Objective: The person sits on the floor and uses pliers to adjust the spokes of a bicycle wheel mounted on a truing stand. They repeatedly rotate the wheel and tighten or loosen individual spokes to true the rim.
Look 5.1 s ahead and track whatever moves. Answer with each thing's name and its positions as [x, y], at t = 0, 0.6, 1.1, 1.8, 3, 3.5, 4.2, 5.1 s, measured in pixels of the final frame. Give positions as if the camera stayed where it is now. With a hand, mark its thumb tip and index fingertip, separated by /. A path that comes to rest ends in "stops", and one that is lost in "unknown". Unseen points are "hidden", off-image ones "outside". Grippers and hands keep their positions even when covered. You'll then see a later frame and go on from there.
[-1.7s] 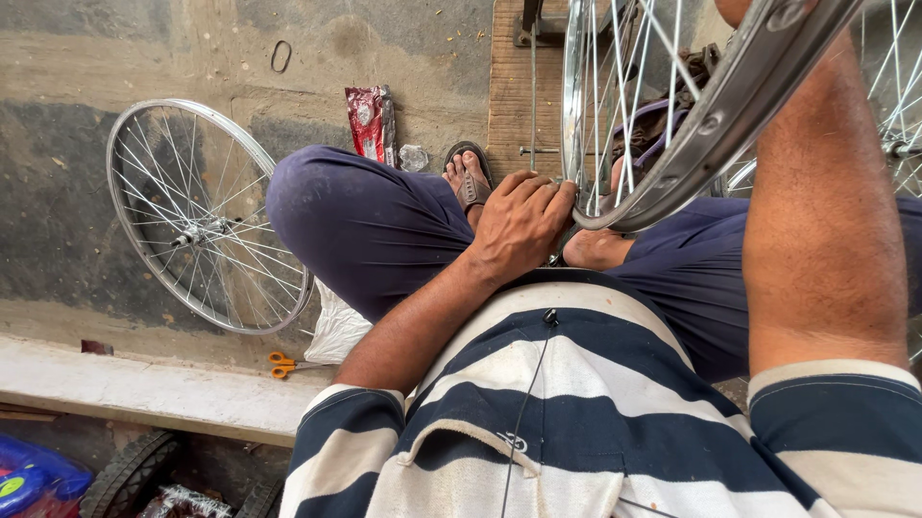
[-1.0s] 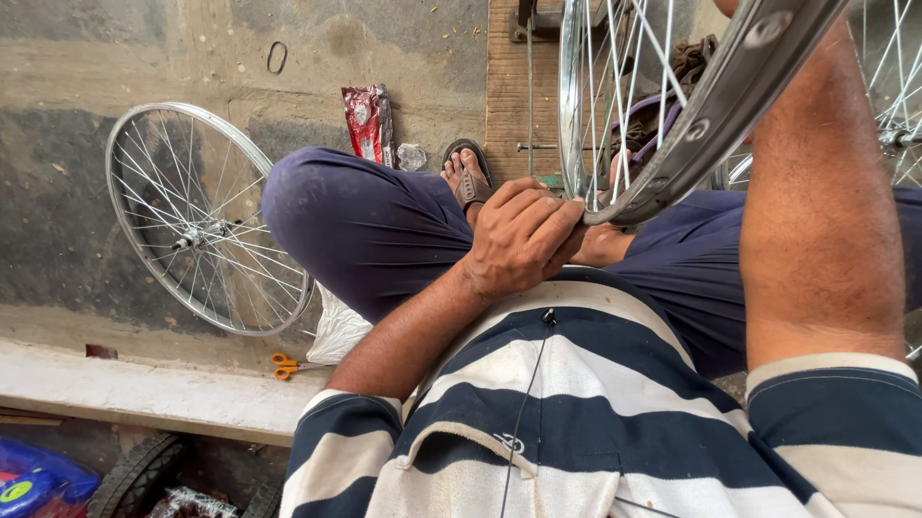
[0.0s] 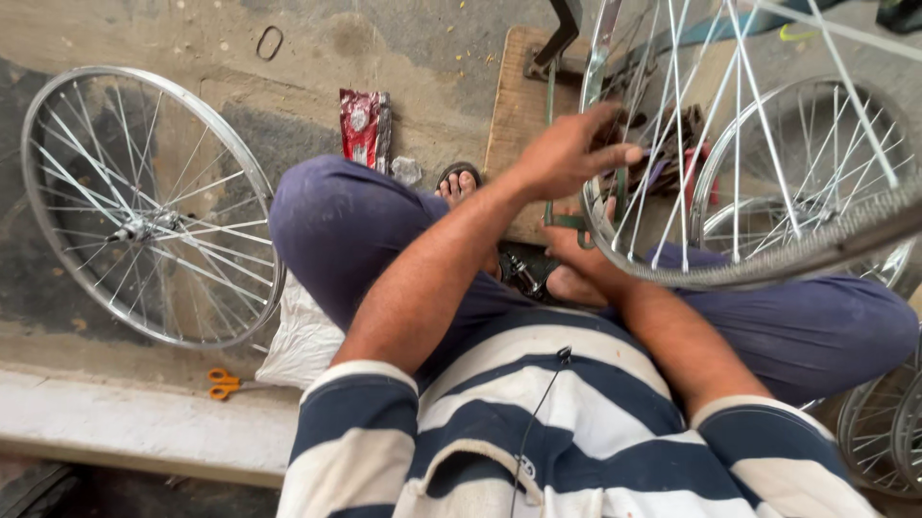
silver spoked bicycle wheel: [742, 108] [729, 129] [739, 125] [732, 136] [738, 135] [757, 91] [759, 118] [751, 133]
small round metal spoke wrench: hidden hidden [656, 188] [627, 182] hidden [627, 213] hidden [634, 143]
left hand: [636, 159]/[616, 111] [639, 137]/[632, 122] [634, 142]/[633, 126] [639, 140]/[638, 124] [639, 192]/[624, 158] [628, 216]/[646, 200] [650, 223]/[650, 184] [637, 169]/[648, 139]
right hand: [616, 181]/[618, 166] [641, 195]/[639, 182] [644, 184]/[646, 165] [625, 193]/[634, 180] [620, 224]/[637, 221] [622, 248]/[636, 242] [635, 249]/[648, 239] [645, 241]/[663, 239]

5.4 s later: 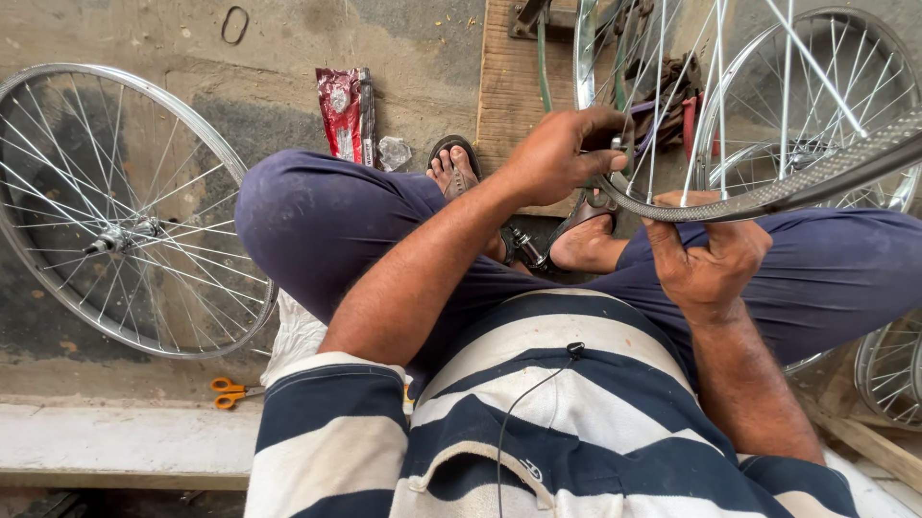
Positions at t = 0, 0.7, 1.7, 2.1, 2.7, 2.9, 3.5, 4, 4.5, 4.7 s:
silver spoked bicycle wheel: [742, 79] [740, 79] outside outside [760, 44] [754, 57] [765, 36] [756, 38] [754, 63] [752, 67]
small round metal spoke wrench: [619, 147] [621, 161] [621, 188] [621, 177] [632, 175] [636, 175] [643, 192] [631, 166] [619, 144] [613, 146]
left hand: [622, 165]/[625, 126] [626, 180]/[637, 147] [613, 197]/[639, 166] [628, 186]/[620, 138] [643, 178]/[642, 137] [629, 181]/[650, 161] [635, 210]/[667, 178] [625, 84]/[597, 36] [637, 99]/[612, 42] [637, 100]/[613, 45]
right hand: [645, 205]/[662, 206] [650, 213]/[674, 205] [648, 229]/[656, 209] [634, 224]/[640, 210] [626, 201]/[642, 189] [631, 209]/[652, 196] [643, 226]/[657, 215] [644, 177]/[641, 145] [627, 156]/[621, 115] [621, 156]/[620, 124]

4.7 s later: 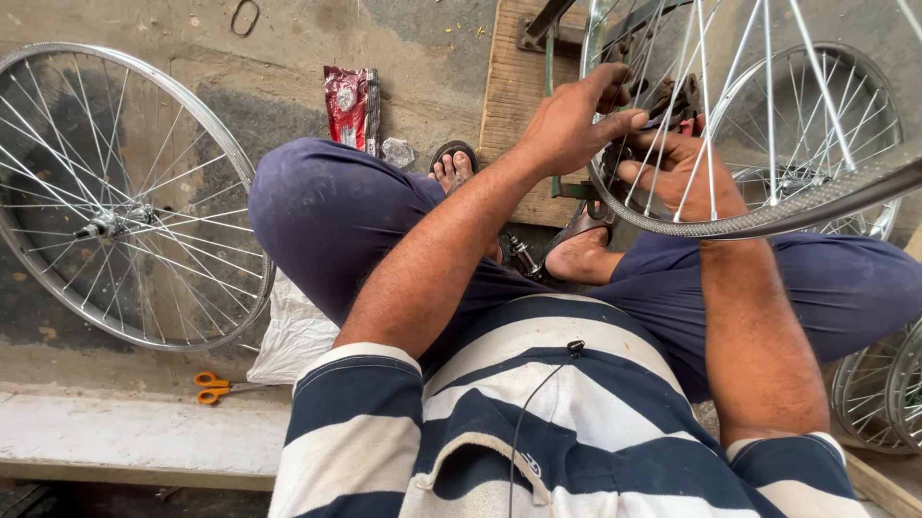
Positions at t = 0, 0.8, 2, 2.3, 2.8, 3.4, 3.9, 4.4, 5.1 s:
silver spoked bicycle wheel: [749, 94] [738, 90] [763, 39] [756, 76] [746, 89] [750, 92] [755, 80] [743, 83] [755, 37]
small round metal spoke wrench: [615, 160] hidden [621, 180] [632, 154] [632, 160] [632, 167] [630, 195] [619, 158] hidden
left hand: [640, 118]/[619, 64] [646, 118]/[625, 65] [629, 181]/[633, 154] [655, 170]/[634, 127] [650, 163]/[632, 116] [652, 180]/[635, 136] [634, 168]/[620, 129] [632, 114]/[623, 106] [625, 158]/[612, 120]
right hand: [623, 170]/[623, 139] [621, 167]/[627, 145] [621, 214]/[639, 209] [622, 200]/[641, 203] [621, 192]/[643, 197] [623, 202]/[645, 201] [644, 193]/[633, 162] [622, 170]/[626, 135] [600, 194]/[615, 190]

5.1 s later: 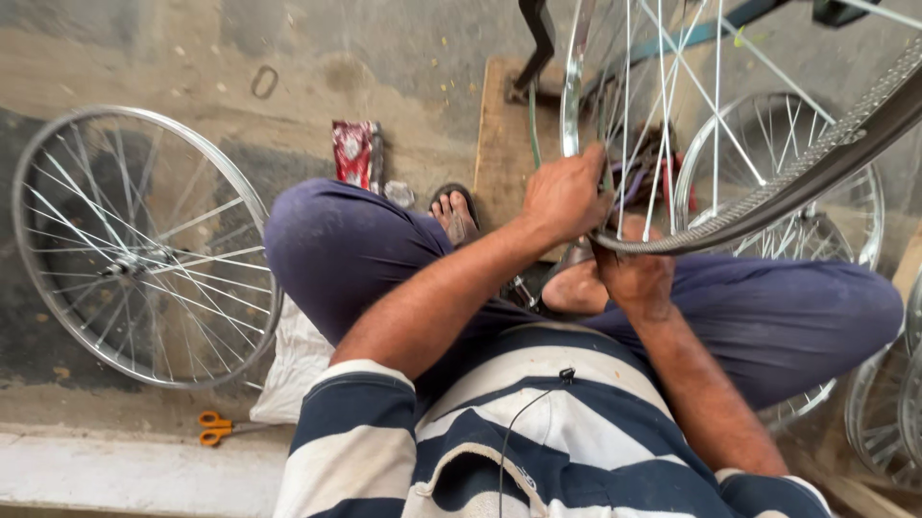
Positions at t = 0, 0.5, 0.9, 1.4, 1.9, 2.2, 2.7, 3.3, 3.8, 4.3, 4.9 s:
silver spoked bicycle wheel: [720, 94] [720, 36] outside outside [687, 102] [707, 127] [697, 149] [712, 143] [712, 135] [717, 125] [733, 69]
small round metal spoke wrench: hidden hidden hidden hidden hidden hidden hidden [634, 184] [615, 184] [603, 184] [607, 195]
left hand: [615, 197]/[602, 165] [618, 216]/[607, 176] [614, 227]/[632, 206] [574, 204]/[570, 169] [682, 235]/[670, 184] [623, 249]/[633, 214] [585, 245]/[595, 220] [612, 263]/[610, 233] [612, 146]/[609, 127] [613, 146]/[611, 129] [617, 188]/[604, 164]
right hand: [594, 230]/[607, 227] [603, 245]/[612, 238] [637, 255]/[638, 238] [593, 200]/[605, 151] [610, 173]/[616, 155] [665, 195]/[673, 185] [626, 187]/[618, 191] [634, 184]/[630, 181] [621, 191]/[617, 166] [598, 201]/[613, 174] [599, 229]/[611, 219]

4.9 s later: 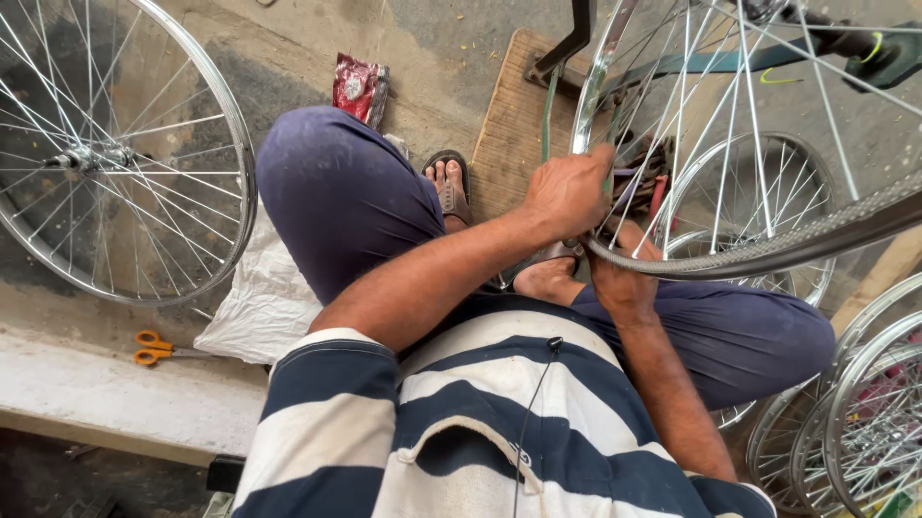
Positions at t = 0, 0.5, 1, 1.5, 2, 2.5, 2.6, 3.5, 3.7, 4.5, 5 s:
silver spoked bicycle wheel: [749, 101] [745, 109] [738, 136] [754, 131] [752, 143] [747, 147] [746, 147] [789, 7] [790, 16] [745, 118] [735, 131]
small round metal spoke wrench: [598, 202] [602, 214] [612, 217] [621, 236] [610, 222] [611, 202] [610, 204] [609, 206] [609, 205] [609, 200] [602, 182]
left hand: [608, 196]/[600, 169] [605, 223]/[625, 202] [610, 227]/[624, 204] [619, 247]/[638, 218] [616, 175]/[613, 142] [629, 169]/[627, 151] [631, 169]/[631, 150] [612, 217]/[615, 195] [620, 210]/[608, 171] [611, 139]/[610, 109] [619, 149]/[620, 132]
right hand: [583, 234]/[597, 226] [597, 251]/[610, 245] [603, 253]/[613, 244] [621, 270]/[627, 259] [621, 242]/[621, 209] [615, 218]/[621, 181] [608, 219]/[613, 182] [604, 244]/[609, 235] [602, 237]/[607, 235] [620, 212]/[621, 182] [605, 195]/[609, 163]

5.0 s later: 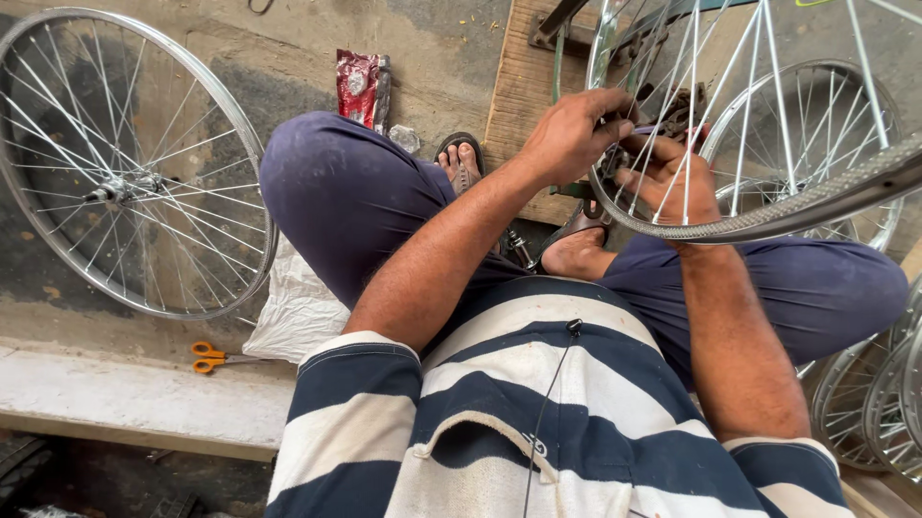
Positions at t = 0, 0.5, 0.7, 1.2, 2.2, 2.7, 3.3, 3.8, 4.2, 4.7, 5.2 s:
silver spoked bicycle wheel: [756, 94] [757, 95] [761, 98] [751, 105] [753, 109] [759, 105] [787, 22] outside outside outside [751, 126]
small round metal spoke wrench: [614, 163] [612, 168] [615, 159] hidden hidden hidden hidden hidden hidden hidden [662, 174]
left hand: [629, 126]/[629, 107] [630, 125]/[632, 105] [628, 123]/[631, 102] [637, 122]/[622, 73] [629, 120]/[633, 100] [629, 116]/[631, 97] [624, 125]/[624, 104] [631, 145]/[614, 90] [620, 157]/[601, 103] [762, 194]/[758, 137] [603, 240]/[614, 208]
right hand: [618, 177]/[621, 142] [619, 165]/[614, 141] [613, 168]/[619, 141] [609, 167]/[606, 137] [605, 169]/[604, 148] [610, 168]/[613, 136] [601, 178]/[614, 143] [611, 144]/[612, 115] [672, 151]/[678, 130] [668, 158]/[665, 147] [653, 179]/[650, 175]

